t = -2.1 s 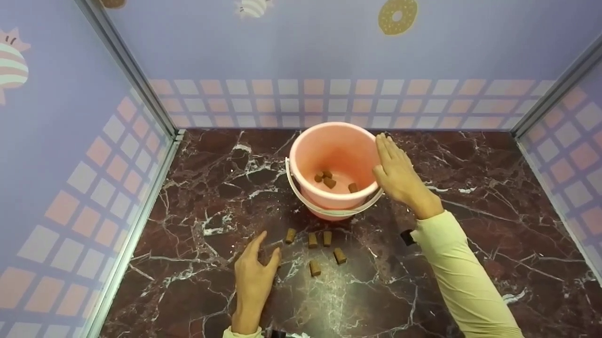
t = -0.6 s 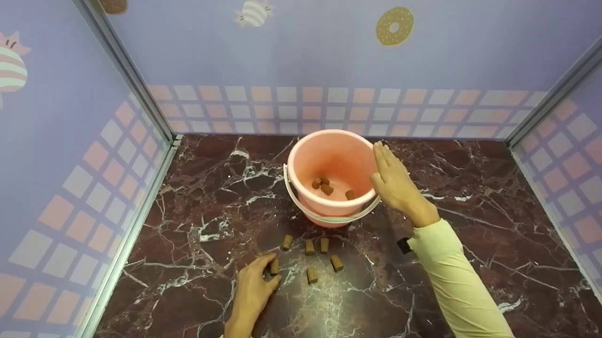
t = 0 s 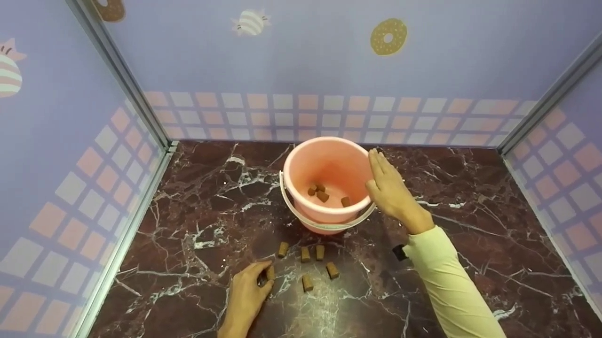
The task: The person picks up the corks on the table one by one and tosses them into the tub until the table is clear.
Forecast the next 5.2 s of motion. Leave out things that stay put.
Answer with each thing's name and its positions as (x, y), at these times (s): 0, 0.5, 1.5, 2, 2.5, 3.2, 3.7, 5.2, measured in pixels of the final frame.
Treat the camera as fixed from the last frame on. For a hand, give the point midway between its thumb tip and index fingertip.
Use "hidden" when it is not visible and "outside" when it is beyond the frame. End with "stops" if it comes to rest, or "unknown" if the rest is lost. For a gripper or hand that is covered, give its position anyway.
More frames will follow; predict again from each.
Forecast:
small brown cork: (270, 272) (270, 270) (268, 253) (271, 245) (275, 233) (284, 220) (290, 209) (307, 185)
left hand: (269, 268) (270, 266) (267, 251) (269, 241) (272, 230) (282, 217) (288, 205) (304, 181)

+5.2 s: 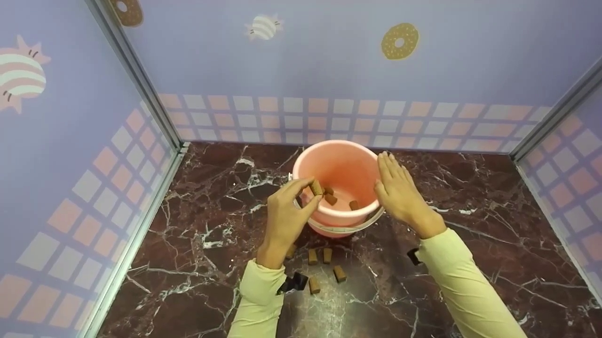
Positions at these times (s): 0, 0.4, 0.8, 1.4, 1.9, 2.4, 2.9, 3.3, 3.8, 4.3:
small brown cork: (316, 188) (316, 187) (315, 186) (329, 191) (340, 195) stops
left hand: (313, 184) (313, 183) (313, 182) (313, 182) (313, 182) (306, 185) (298, 191) (293, 198) (292, 210) (295, 221)

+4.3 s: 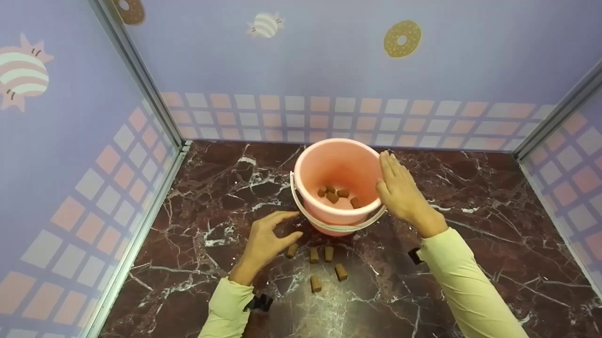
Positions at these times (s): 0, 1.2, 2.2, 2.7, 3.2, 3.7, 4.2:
small brown cork: (292, 251) (292, 251) (292, 247) (292, 246) (291, 242) (293, 234) (296, 227)
left hand: (297, 220) (293, 240) (291, 243) (292, 242) (290, 238) (293, 230) (294, 223)

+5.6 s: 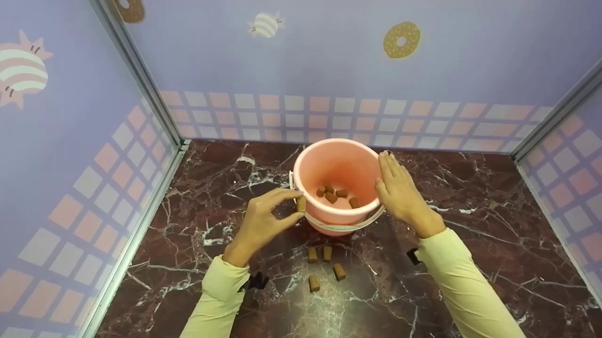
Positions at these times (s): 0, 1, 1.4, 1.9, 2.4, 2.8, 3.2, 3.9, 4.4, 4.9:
small brown cork: (301, 204) (317, 191) (318, 186) (320, 185) (321, 184) (321, 184) hidden hidden hidden hidden
left hand: (299, 201) (314, 188) (315, 184) (317, 181) (318, 181) (319, 181) (319, 181) (317, 182) (315, 185) (313, 188)

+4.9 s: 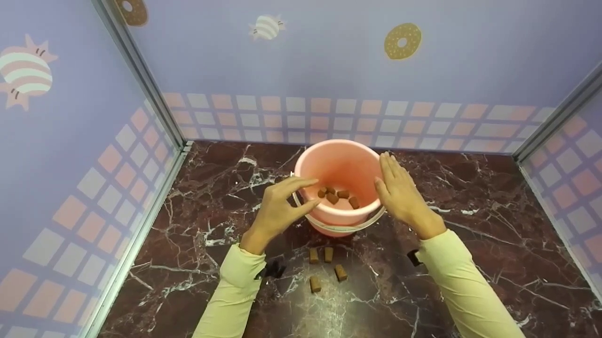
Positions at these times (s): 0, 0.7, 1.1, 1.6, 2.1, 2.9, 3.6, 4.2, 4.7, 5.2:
left hand: (314, 189) (308, 196) (306, 202) (305, 207) (303, 211) (304, 222) (306, 230) (309, 236) (311, 239) (311, 241)

